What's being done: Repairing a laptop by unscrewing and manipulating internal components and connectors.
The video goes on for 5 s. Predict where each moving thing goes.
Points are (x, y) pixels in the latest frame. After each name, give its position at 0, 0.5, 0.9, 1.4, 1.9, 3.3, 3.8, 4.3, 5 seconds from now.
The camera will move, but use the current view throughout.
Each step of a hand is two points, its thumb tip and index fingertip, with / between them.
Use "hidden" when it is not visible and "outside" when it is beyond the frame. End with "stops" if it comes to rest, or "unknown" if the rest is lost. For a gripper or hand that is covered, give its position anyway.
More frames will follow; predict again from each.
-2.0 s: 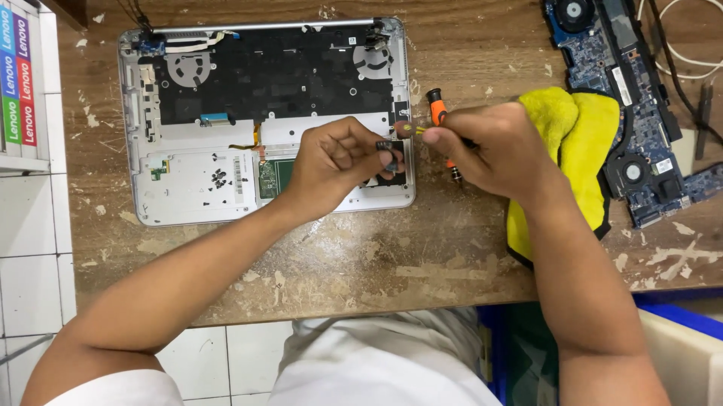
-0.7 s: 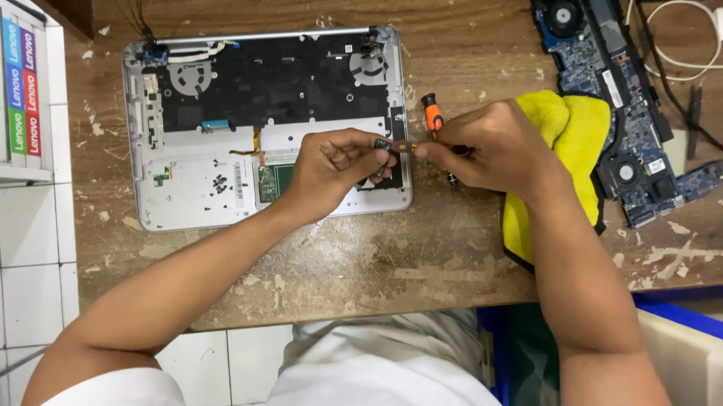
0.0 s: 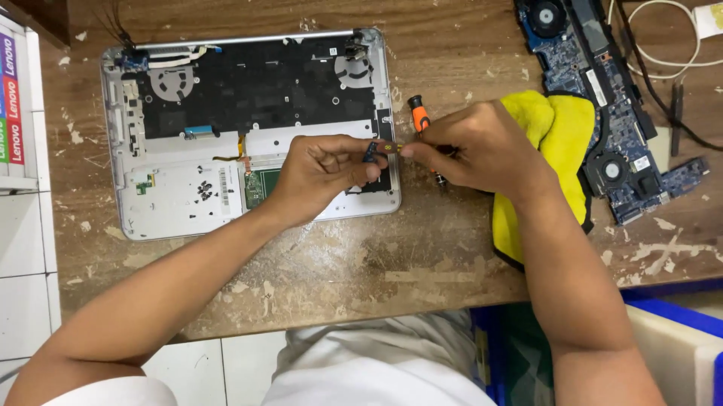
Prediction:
small blue circuit board: (371, 152) (378, 160) (375, 155) (374, 147) (373, 152) (349, 185) (367, 174) (373, 146) (382, 141)
small yellow-handled brush: (406, 149) (397, 158) (394, 162) (410, 162) (391, 159) (407, 146) (410, 134) (414, 147) (417, 154)
left hand: (381, 170)/(384, 148) (380, 171)/(386, 154) (380, 170)/(385, 153) (375, 161)/(379, 144) (377, 175)/(375, 152) (364, 188)/(358, 183) (377, 175)/(383, 168) (375, 154)/(392, 141) (378, 151)/(397, 124)
right hand: (401, 144)/(447, 162) (392, 153)/(435, 172) (392, 162)/(440, 178) (409, 160)/(461, 169) (390, 159)/(425, 174) (411, 147)/(416, 148) (416, 136)/(428, 146) (419, 148)/(430, 162) (420, 155)/(434, 160)

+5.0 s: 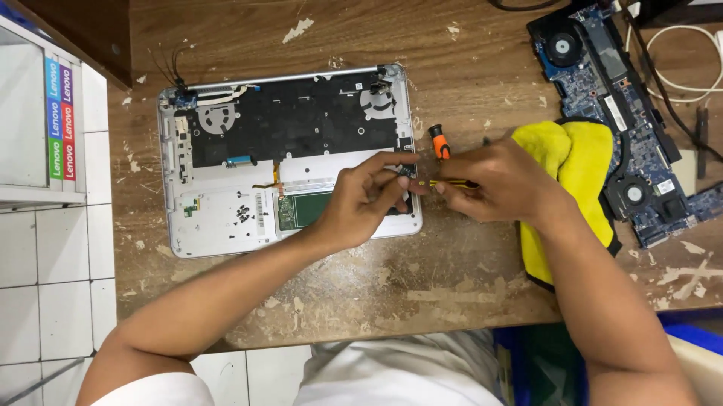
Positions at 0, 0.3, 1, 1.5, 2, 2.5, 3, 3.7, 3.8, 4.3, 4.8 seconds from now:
small blue circuit board: (407, 174) (406, 173) (404, 182) (409, 186) (409, 188) (407, 187) (414, 194) (414, 196) (410, 189) stops
small yellow-handled brush: (438, 184) (436, 181) (425, 172) (426, 180) (423, 174) (421, 180) (436, 188) stops
left hand: (402, 183)/(421, 159) (404, 182)/(423, 162) (420, 205)/(425, 151) (424, 218)/(424, 165) (431, 216)/(429, 164) (421, 217)/(419, 166) (422, 228)/(426, 173) (428, 232)/(430, 173) (421, 223)/(423, 167) stops
right hand: (441, 185)/(454, 190) (434, 182)/(450, 188) (424, 170)/(427, 176) (423, 175)/(430, 190) (428, 172)/(428, 177) (425, 178)/(422, 193) (439, 183)/(455, 207) (434, 187)/(456, 213) (444, 179)/(459, 202) (441, 182)/(461, 204) (439, 184)/(461, 205)

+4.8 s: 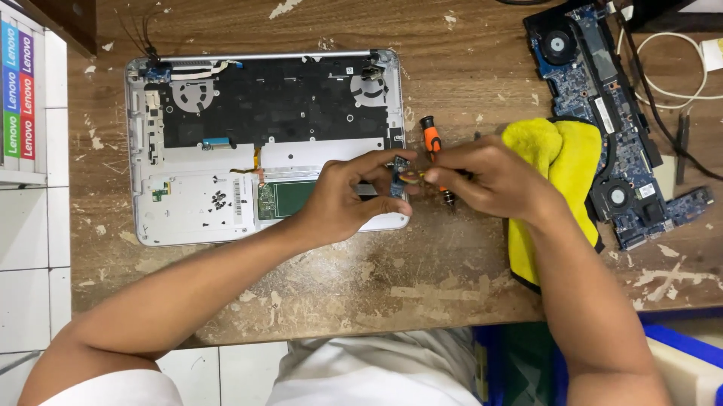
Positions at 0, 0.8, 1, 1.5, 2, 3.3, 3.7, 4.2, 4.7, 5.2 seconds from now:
small blue circuit board: (399, 178) (399, 175) (396, 172) (394, 173) (398, 176) (395, 169) (392, 164) (384, 158) stops
small yellow-handled brush: (428, 175) (432, 168) (417, 167) (411, 165) (413, 174) (404, 178) (405, 178) (424, 162) (402, 168) (421, 154)
left hand: (411, 212)/(412, 156) (418, 213)/(420, 152) (417, 208)/(417, 149) (415, 206)/(416, 150) (409, 211)/(410, 156) (410, 203)/(409, 150) (409, 198)/(407, 144) (395, 187)/(391, 140) (404, 189)/(398, 141) (397, 183)/(393, 138)
right hand: (429, 174)/(451, 196) (433, 163)/(447, 183) (415, 163)/(422, 176) (414, 166)/(416, 172) (409, 175)/(423, 181) (405, 178)/(412, 187) (404, 179)/(410, 189) (428, 161)/(431, 176) (394, 169)/(403, 177) (420, 152)/(425, 167)

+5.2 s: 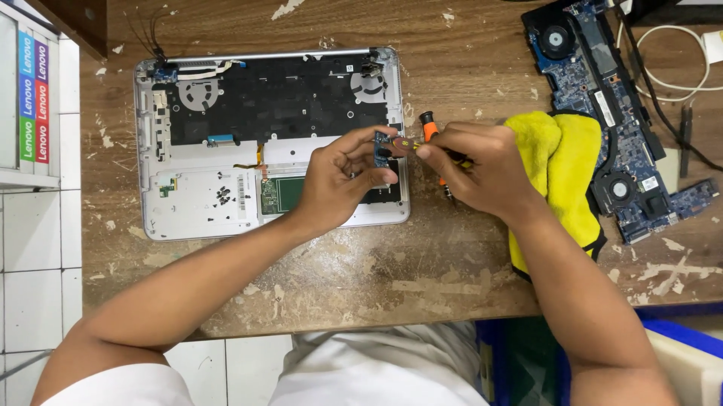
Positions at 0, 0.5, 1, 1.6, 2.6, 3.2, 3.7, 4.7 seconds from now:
small blue circuit board: (381, 150) (391, 162) (395, 166) (394, 166) (400, 172) (401, 172) (396, 163) (392, 158)
small yellow-handled brush: (420, 147) (415, 159) (414, 160) (419, 165) (424, 155) (414, 171) (405, 179) (407, 169)
left hand: (397, 176)/(393, 132) (400, 193)/(400, 142) (404, 199)/(406, 146) (404, 200)/(405, 145) (406, 203)/(407, 151) (412, 205)/(412, 150) (413, 195)/(413, 145) (406, 190)/(399, 140)
right hand: (419, 145)/(424, 160) (418, 158)/(425, 161) (417, 161)/(425, 164) (417, 164)/(426, 174) (421, 158)/(428, 165) (413, 171)/(433, 174) (406, 179)/(422, 183) (412, 170)/(425, 173)

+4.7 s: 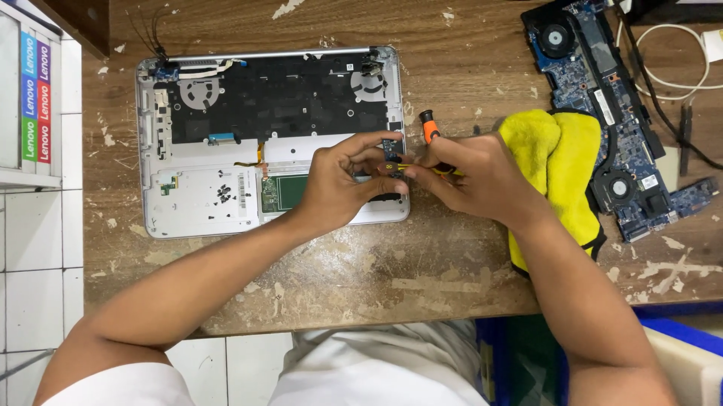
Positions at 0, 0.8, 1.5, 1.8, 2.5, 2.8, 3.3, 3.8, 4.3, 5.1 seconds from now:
small blue circuit board: (392, 156) (390, 153) (389, 153) (389, 151) (378, 148) (376, 147) (372, 142) (377, 146) stops
small yellow-handled brush: (407, 167) (406, 170) (410, 168) (409, 168) (409, 166) (411, 169) (408, 154) (407, 152) (409, 150) (410, 145)
left hand: (406, 188)/(399, 138) (405, 188)/(399, 134) (404, 188)/(399, 132) (404, 187)/(397, 131) (383, 148)/(383, 129) (383, 147)/(382, 131) (374, 144)/(378, 124) (384, 154)/(376, 138) (388, 155)/(377, 142) (383, 157)/(368, 146)
right hand: (412, 168)/(425, 171) (406, 173)/(421, 175) (413, 169)/(429, 171) (414, 171)/(428, 175) (415, 170)/(431, 172) (415, 173)/(434, 175) (417, 158)/(432, 161) (414, 156)/(423, 165) stops

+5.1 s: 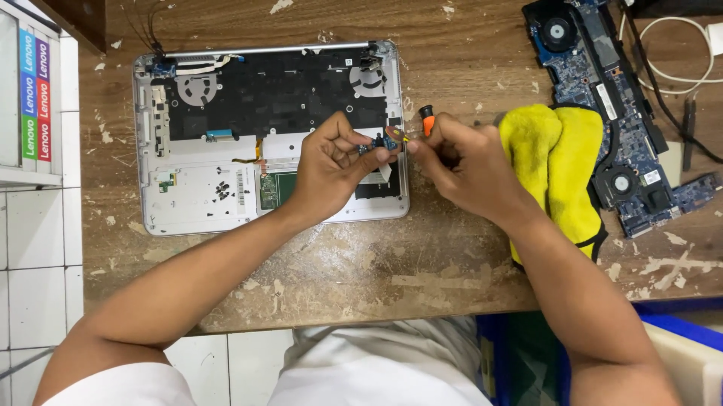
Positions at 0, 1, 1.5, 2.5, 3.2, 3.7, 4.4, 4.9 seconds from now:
small blue circuit board: (378, 143) (386, 146) (387, 143) (390, 138) (381, 135) (384, 138) (386, 140) (393, 149)
small yellow-handled brush: (409, 141) (412, 142) (427, 137) (428, 142) (406, 147) (406, 149) (425, 127) (420, 138)
left hand: (382, 154)/(366, 143) (384, 157)/(366, 154) (388, 155)/(379, 134) (392, 152)/(395, 140) (383, 146)/(390, 137) (390, 151)/(391, 142) (386, 152)/(392, 144) (395, 157)/(396, 154)
right hand: (413, 147)/(427, 161) (410, 149)/(426, 159) (427, 139)/(438, 151) (429, 148)/(441, 156) (408, 158)/(419, 162) (399, 154)/(407, 160) (431, 127)/(430, 130) (427, 133)/(428, 136)

